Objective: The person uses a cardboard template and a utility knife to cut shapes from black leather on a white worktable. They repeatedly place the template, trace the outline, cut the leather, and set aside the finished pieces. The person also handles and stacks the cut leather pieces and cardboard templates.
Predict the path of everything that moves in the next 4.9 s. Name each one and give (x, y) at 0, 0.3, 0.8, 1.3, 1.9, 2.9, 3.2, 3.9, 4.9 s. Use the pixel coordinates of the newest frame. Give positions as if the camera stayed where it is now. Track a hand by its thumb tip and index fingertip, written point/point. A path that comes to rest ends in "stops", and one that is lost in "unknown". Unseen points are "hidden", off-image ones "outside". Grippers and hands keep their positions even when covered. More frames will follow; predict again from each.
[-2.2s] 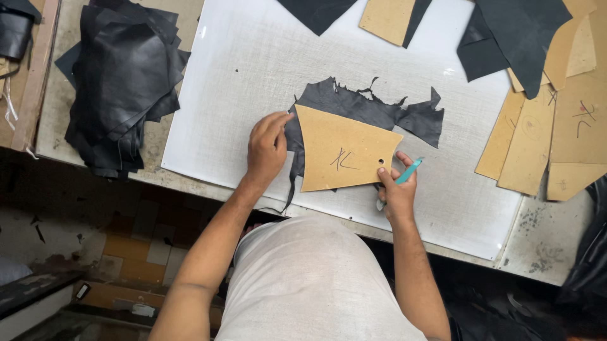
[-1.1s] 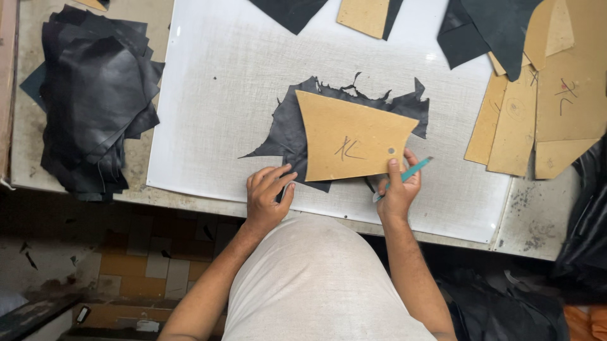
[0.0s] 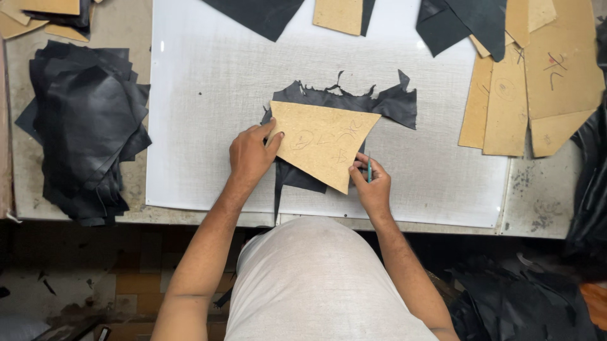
cardboard XL template with punched hole: (322, 142) (323, 142) (324, 129) (318, 137) (314, 129) (311, 131) (309, 131) (321, 144) (317, 141)
teal utility knife: (369, 170) (371, 169) (389, 162) (374, 165) (390, 160) (383, 173) (379, 180) (415, 154) (415, 154)
left hand: (281, 136)/(272, 122) (284, 145)/(275, 123) (284, 135)/(289, 129) (270, 159)/(273, 143) (283, 135)/(279, 120) (349, 142)/(343, 100) (349, 142)/(343, 99) (353, 116)/(350, 93) (349, 109)/(342, 95)
right hand: (351, 168)/(356, 155) (348, 169)/(358, 153) (378, 159)/(371, 148) (353, 161)/(361, 148) (375, 153)/(377, 147) (364, 172)/(374, 165) (364, 179)/(373, 177) (359, 152)/(371, 128) (316, 162)/(334, 132)

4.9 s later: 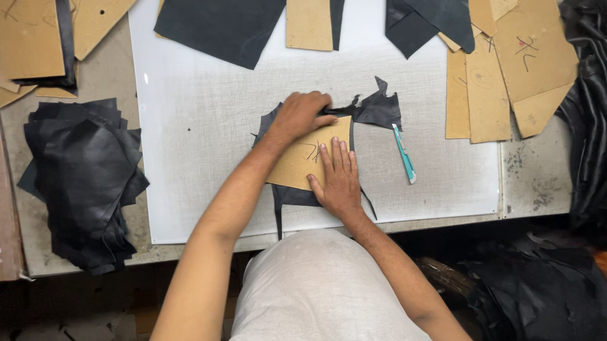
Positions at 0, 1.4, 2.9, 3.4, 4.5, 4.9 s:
cardboard XL template with punched hole: (308, 156) (293, 144) (236, 8) stops
teal utility knife: (404, 154) (404, 154) (414, 140) (414, 138) (413, 142) (412, 143)
left hand: (333, 121)/(325, 109) (287, 164)/(270, 135) (56, 38)/outside outside (71, 46)/outside (52, 34)/(20, 6)
right hand: (310, 177)/(323, 146) (307, 162)/(317, 130) (418, 136)/(422, 132) (422, 132)/(425, 127) unknown

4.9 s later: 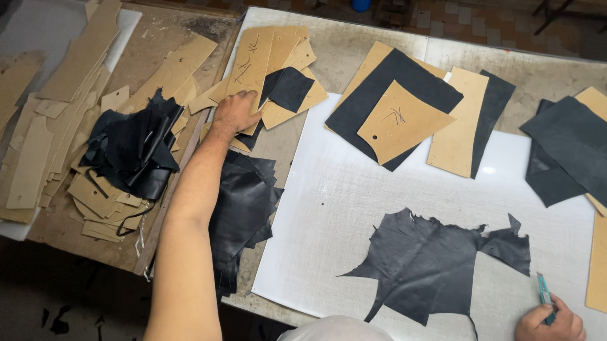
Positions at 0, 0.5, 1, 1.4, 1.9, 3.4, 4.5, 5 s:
teal utility knife: (545, 296) (546, 298) (546, 299) (560, 302) (488, 307) (502, 291) (460, 287) (412, 290)
angular cardboard XL template: hidden (239, 43) (255, 85) (244, 95) (357, 220) (424, 267) (427, 259) (428, 261)
bunch of cardboard templates and leather cutouts: (261, 68) (253, 36) (286, 98) (286, 98) (286, 98) hidden hidden hidden
left hand: (261, 111)/(253, 91) (200, 17)/(203, 5) (268, 110)/(225, 87) (229, 87)/(228, 85) (365, 253)/(368, 251) (363, 280)/(368, 272) (362, 274)/(350, 269) (357, 266)/(352, 261)
right hand: (551, 312)/(550, 300) (551, 316)/(550, 303) (549, 313)/(549, 302) (564, 317)/(569, 303) (467, 305)/(460, 288) (471, 283)/(474, 267) (451, 280)/(446, 265) (398, 288)/(397, 267)

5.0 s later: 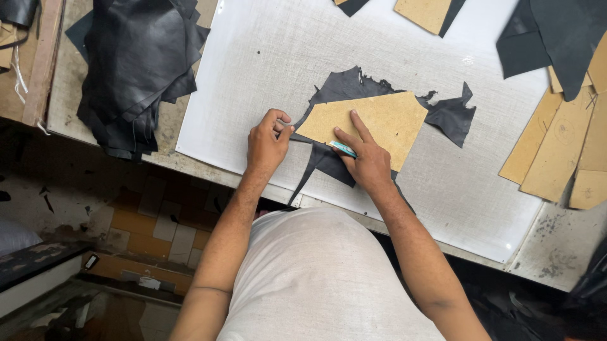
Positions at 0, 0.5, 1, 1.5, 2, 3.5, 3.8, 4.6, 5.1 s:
teal utility knife: (343, 150) (341, 149) (422, 167) (413, 163) (416, 162) (421, 153) (351, 120) (384, 101) (375, 86)
angular cardboard XL template: (368, 126) (367, 126) (365, 128) (363, 126) (363, 126) (363, 130) (363, 128) (356, 133) (359, 134)
left hand: (294, 130)/(289, 124) (289, 130)/(290, 120) (297, 136)/(301, 128) (293, 137)/(299, 132) (295, 137)/(302, 132) (301, 142)/(304, 133) (340, 156)/(337, 138) (350, 157)/(337, 138) (347, 156)/(336, 139)
right hand: (333, 152)/(335, 132) (333, 153)/(334, 132) (410, 157)/(414, 148) (399, 159)/(406, 149) (402, 157)/(407, 147) (411, 155)/(418, 140) (353, 126)/(348, 114) (383, 107)/(371, 98) (370, 87)/(379, 72)

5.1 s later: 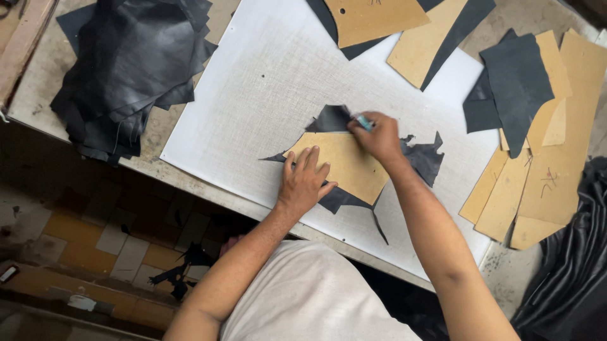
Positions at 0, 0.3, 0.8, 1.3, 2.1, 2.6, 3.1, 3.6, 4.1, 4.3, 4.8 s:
teal utility knife: (364, 123) (377, 216) hidden hidden (398, 190) (400, 178) (402, 166) (411, 192) (420, 220) (424, 231) (391, 202)
angular cardboard XL template: (346, 164) (354, 162) (359, 164) (352, 163) (343, 160) (342, 160) (342, 161) (339, 160) (320, 161) (284, 145) (327, 67)
ragged black leather offcut: (334, 118) (375, 247) hidden hidden hidden hidden hidden hidden hidden hidden hidden
jagged black leather corner offcut: hidden hidden hidden hidden hidden (437, 159) (437, 159) (437, 159) (435, 160) (405, 272) hidden
left hand: (333, 183)/(325, 166) (301, 149)/(305, 153) (312, 148)/(339, 149) (309, 149)/(340, 148) (356, 189)/(379, 152) (355, 194)/(382, 154) (355, 193)/(385, 154) (355, 193)/(389, 156) (336, 197)/(358, 162) (299, 181)/(299, 122) (318, 139)/(331, 113)
right hand: (359, 124)/(368, 111) (366, 219)/(365, 209) (292, 172)/(286, 153) (374, 211)/(368, 199) (393, 198)/(402, 181) (397, 156)/(394, 145) (399, 174)/(407, 161) (380, 191)/(387, 181) (423, 195)/(425, 183) (431, 241)/(424, 229) (380, 194)/(388, 190)

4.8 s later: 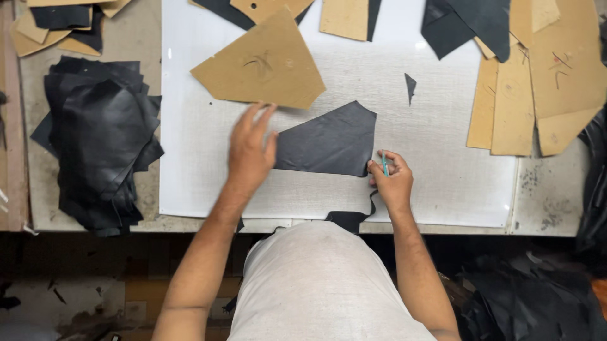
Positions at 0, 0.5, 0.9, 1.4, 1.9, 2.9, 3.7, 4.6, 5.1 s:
teal utility knife: (385, 165) (381, 156) (397, 129) (417, 132) (417, 138) (395, 172) (285, 159) (396, 113) (431, 131)
black leather piece: (327, 142) (332, 146) (333, 146) (335, 147) (335, 147) (335, 147) hidden hidden (228, 37)
angular cardboard XL template: (263, 66) (264, 72) (264, 72) (264, 72) (270, 76) (335, 147) (333, 146) (341, 149) (256, 72)
left hand: (280, 139)/(278, 110) (315, 174)/(318, 159) (358, 155)/(355, 123) (346, 186)/(328, 140) (246, 95)/(220, 65) (278, 172)/(280, 166) (307, 175)/(306, 168) (322, 161)/(302, 131) (213, 71)/(216, 72)
right hand: (370, 162)/(378, 154) (365, 159)/(374, 155) (382, 123)/(386, 131) (401, 124)/(396, 129) (410, 130)/(403, 130) (376, 169)/(379, 164) (292, 161)/(282, 152) (388, 102)/(394, 90) (421, 133)/(431, 126)

